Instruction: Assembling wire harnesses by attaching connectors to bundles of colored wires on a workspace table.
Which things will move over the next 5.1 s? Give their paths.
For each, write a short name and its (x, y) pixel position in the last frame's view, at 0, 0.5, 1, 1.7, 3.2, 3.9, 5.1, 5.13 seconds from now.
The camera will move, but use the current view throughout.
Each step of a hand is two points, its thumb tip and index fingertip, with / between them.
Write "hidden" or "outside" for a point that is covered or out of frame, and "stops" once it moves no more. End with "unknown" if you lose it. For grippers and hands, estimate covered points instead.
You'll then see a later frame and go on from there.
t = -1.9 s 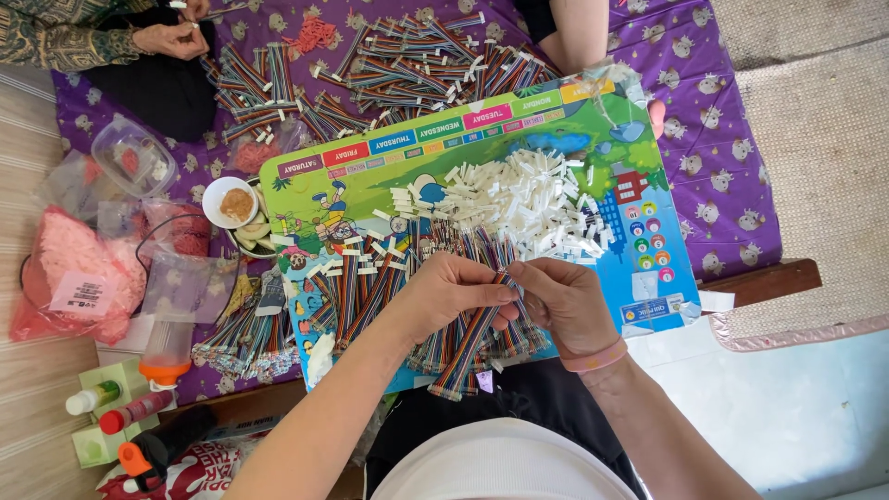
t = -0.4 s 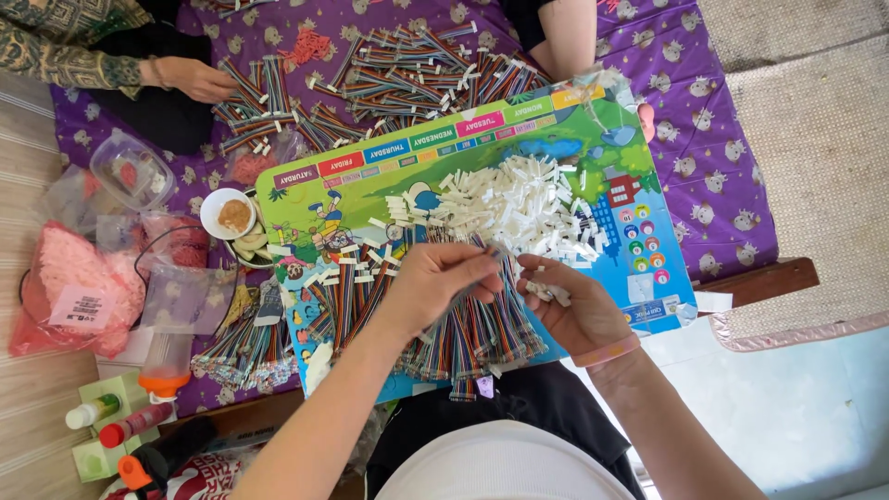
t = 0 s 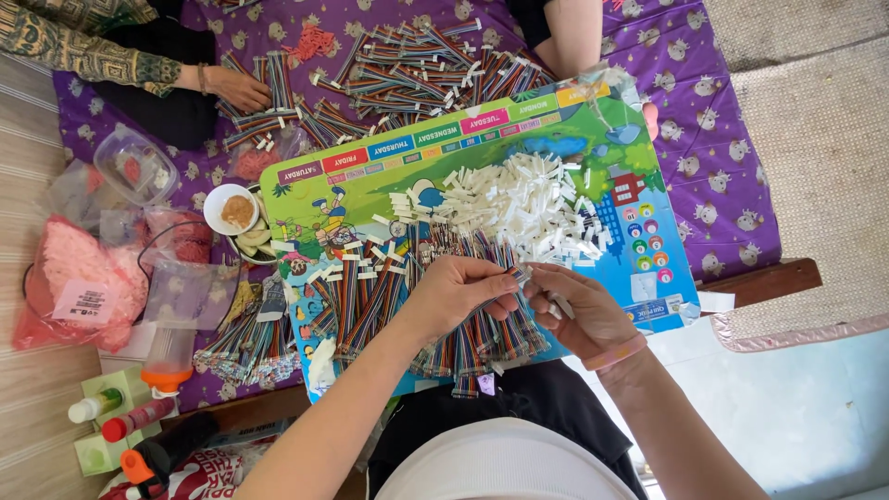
multicolored ribbon cable: (503, 286) (510, 246) (498, 302) (452, 325) (465, 328) (465, 314) (357, 309) (353, 308)
handful of white connectors: (558, 306) (565, 298) (549, 311) (560, 321) (566, 333) (546, 331) (557, 317) (561, 315)
small white connector: hidden hidden (527, 292) (524, 297) (523, 306) (518, 298) (373, 251) (365, 247)
left hand: (514, 282)/(521, 287) (524, 224)/(531, 228) (525, 304)/(531, 309) (511, 316)/(510, 320) (506, 325)/(505, 335) (502, 313)/(509, 334) (384, 273)/(392, 272) (367, 268)/(375, 264)
right hand: (537, 278)/(518, 265) (537, 277)/(523, 272) (527, 285)/(510, 280) (538, 307)/(523, 289) (527, 314)/(519, 310) (518, 311)/(517, 305) (538, 279)/(525, 291) (544, 274)/(528, 288)

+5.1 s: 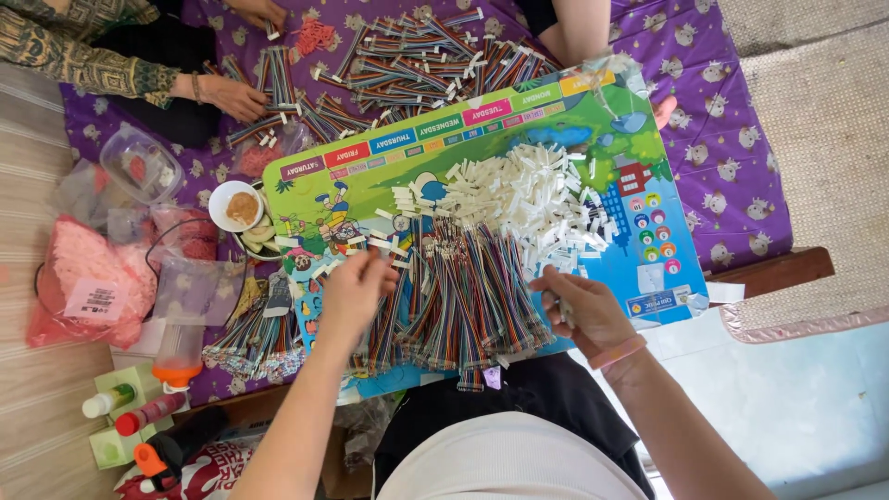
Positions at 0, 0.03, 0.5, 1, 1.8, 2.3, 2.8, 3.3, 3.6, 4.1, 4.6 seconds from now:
multicolored ribbon cable: hidden hidden hidden (506, 289) (633, 170) (514, 216) (498, 245) (490, 320) (487, 331) (479, 334) (471, 336)
handful of white connectors: (564, 310) (568, 307) hidden hidden hidden hidden hidden hidden hidden (545, 300) (549, 295)
left hand: (389, 267)/(397, 265) (373, 262)/(381, 258) (469, 290)/(467, 281) (500, 312)/(499, 308) (490, 265)/(496, 267) (535, 264)/(546, 257) (503, 225)/(514, 221) (530, 276)/(534, 279) (527, 286)/(532, 286) (520, 290)/(526, 292) (519, 290)/(522, 292)
right hand: (544, 272)/(531, 283) (550, 266)/(534, 280) (602, 168)/(591, 175) (517, 329)/(525, 329) (632, 239)/(606, 248) (527, 284)/(539, 305) (513, 307)/(525, 330) (537, 257)/(524, 264) (525, 257)/(516, 259) (522, 264)/(511, 272) (509, 263)/(502, 264)

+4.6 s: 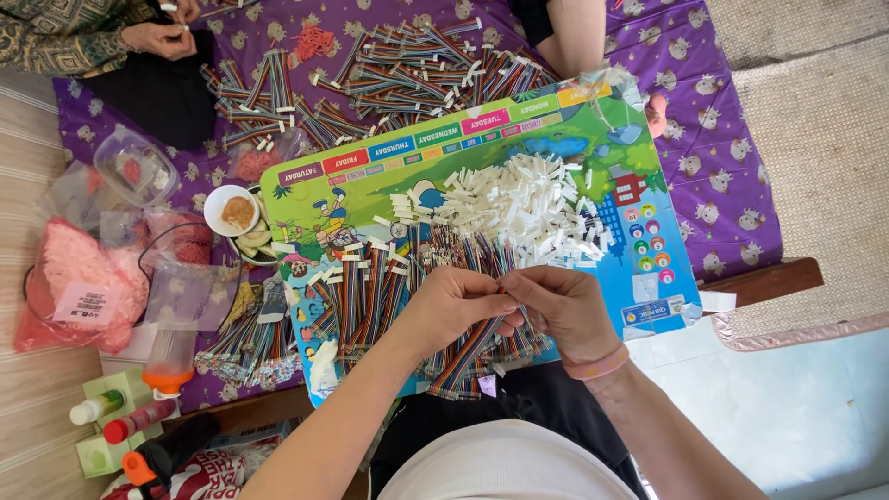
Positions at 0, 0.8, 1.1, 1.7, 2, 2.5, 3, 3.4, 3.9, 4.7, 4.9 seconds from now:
multicolored ribbon cable: (469, 347) (489, 314) (488, 327) (482, 345) (474, 342) (457, 339) stops
handful of white connectors: (547, 306) (553, 300) (556, 322) (556, 339) (555, 341) (562, 347) (563, 347) (564, 348) (562, 350) hidden hidden
small white connector: hidden hidden hidden (530, 313) (521, 312) (526, 322) (526, 321) (524, 323) (523, 323) (522, 318) (514, 322)
left hand: (517, 301)/(520, 304) (512, 302)/(521, 301) (514, 317)/(525, 312) (523, 338)/(533, 337) (522, 340)/(526, 341) (513, 339)/(516, 340) (514, 339)/(516, 342) (513, 341)/(514, 345) (509, 339)/(511, 343) stops
right hand: (507, 274)/(500, 275) (537, 290)/(524, 273) (529, 311)/(519, 301) (528, 316)/(515, 314) (528, 320)/(516, 319) (537, 326)/(523, 319) (537, 327)/(522, 315) (536, 329)/(521, 321) (534, 329)/(520, 323) (526, 325)/(521, 323) (518, 328)/(515, 324)

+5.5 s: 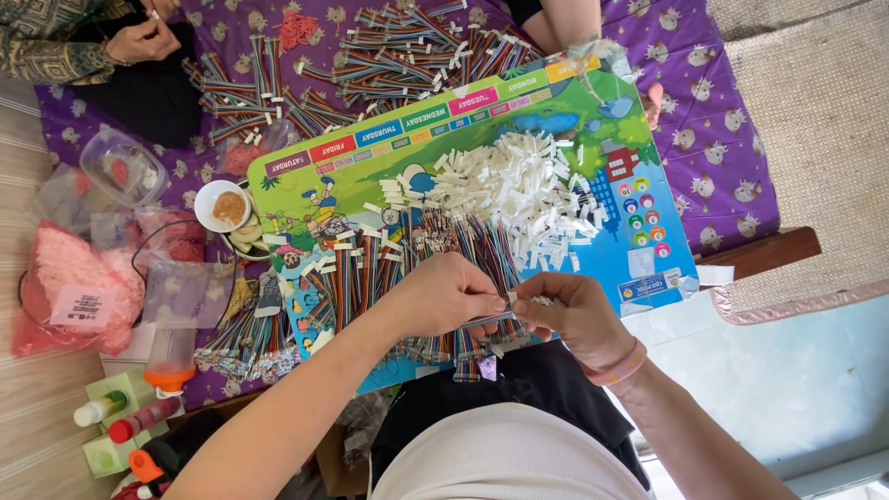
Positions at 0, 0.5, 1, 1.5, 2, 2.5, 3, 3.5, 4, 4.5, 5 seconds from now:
multicolored ribbon cable: (458, 319) (457, 295) (459, 292) (350, 293) (346, 287) hidden hidden hidden hidden hidden hidden
multicolored ribbon cable: hidden hidden hidden hidden (507, 281) (537, 257) (520, 227) (505, 264) (507, 334) (502, 346) (494, 349)
small white connector: (511, 299) (512, 285) (511, 278) (366, 247) hidden hidden hidden hidden hidden hidden hidden
left hand: (498, 301)/(502, 320) (497, 290)/(498, 318) (489, 285)/(483, 308) (376, 269)/(369, 261) (482, 297)/(483, 291) (502, 214)/(511, 230) (543, 274)/(550, 274) (502, 223)/(515, 222) (547, 282)/(551, 285) (542, 296)/(547, 297) (537, 299)/(543, 301)
right hand: (515, 308)/(513, 304) (512, 295)/(510, 288) (511, 290)/(508, 285) (530, 298)/(539, 318) (514, 327)/(524, 326) (550, 310)/(540, 305) (545, 305)/(542, 311) (537, 326)/(543, 336) (545, 250)/(539, 266) (541, 259)/(545, 285) (543, 268)/(560, 305)

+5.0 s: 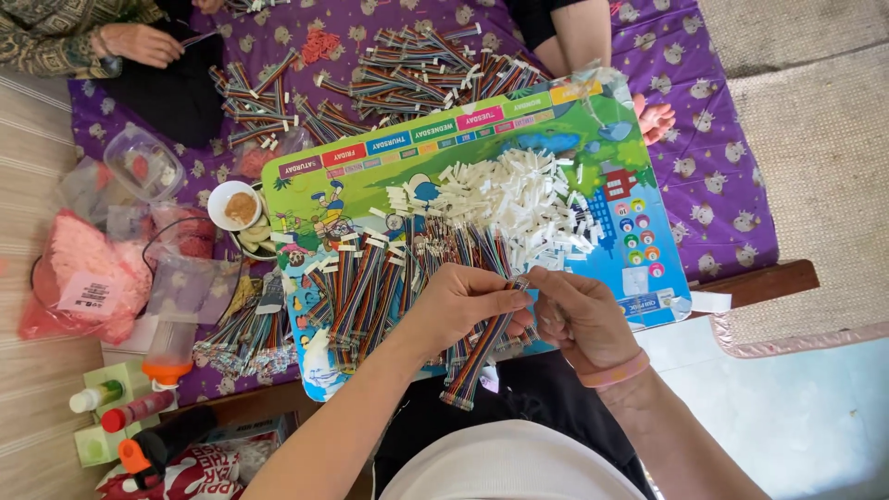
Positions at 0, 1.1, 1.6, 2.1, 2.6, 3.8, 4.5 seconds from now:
multicolored ribbon cable: (479, 347) (476, 357) (471, 338) (481, 316) (478, 328) (455, 322) (446, 326)
handful of white connectors: hidden hidden hidden (541, 300) (546, 292) (558, 333) (549, 338)
small white connector: hidden hidden hidden hidden (528, 299) (528, 311) (519, 316)
left hand: (523, 299)/(529, 303) (524, 305)/(532, 309) (522, 296)/(525, 302) (509, 297)/(517, 304) (522, 318)/(528, 322) (512, 323)/(509, 329) (506, 327)/(505, 332)
right hand: (531, 272)/(546, 308) (521, 273)/(516, 279) (523, 270)/(521, 281) (539, 298)/(525, 276) (529, 307)/(519, 290) (542, 319)/(529, 308) (532, 321)/(521, 312)

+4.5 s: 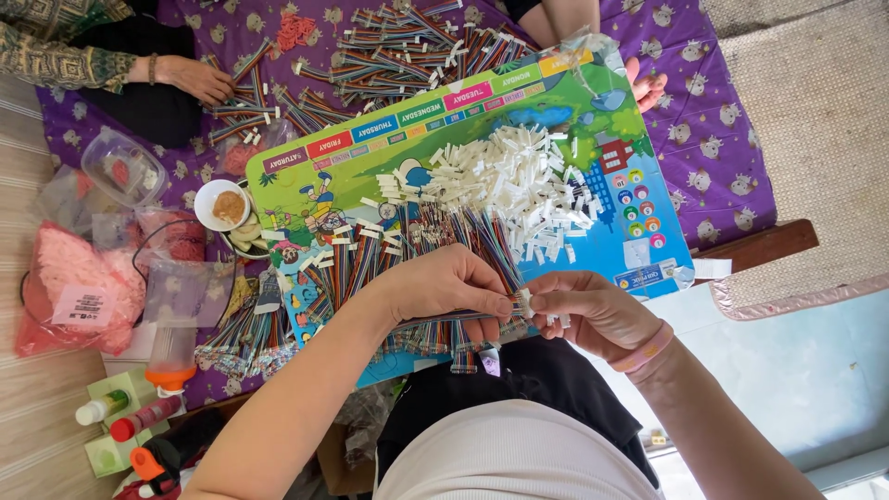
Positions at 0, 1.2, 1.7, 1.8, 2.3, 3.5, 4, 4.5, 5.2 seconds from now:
multicolored ribbon cable: (451, 315) (474, 321) (476, 314) (472, 313) (472, 299) (453, 281) (432, 285) (348, 282) (344, 278)
handful of white connectors: (557, 319) (573, 319) (565, 308) (562, 301) (561, 321) (557, 308) (546, 308) hidden hidden
small white connector: (525, 300) (534, 297) (531, 296) (527, 296) (532, 290) (529, 282) (503, 276) hidden hidden
left hand: (513, 313)/(512, 318) (523, 317)/(522, 325) (511, 306)/(516, 326) (505, 306)/(511, 327) (514, 298)/(512, 326) (513, 291)/(494, 296) (484, 282)/(473, 288) (416, 261)/(409, 247) (527, 264)/(535, 273)
right hand: (538, 304)/(526, 296) (538, 301)/(531, 300) (533, 304)/(531, 299) (528, 305)/(527, 300) (531, 295)/(526, 290) (531, 286)/(526, 282) (521, 286)/(519, 287) (500, 326)/(524, 316) (540, 292)/(549, 321)

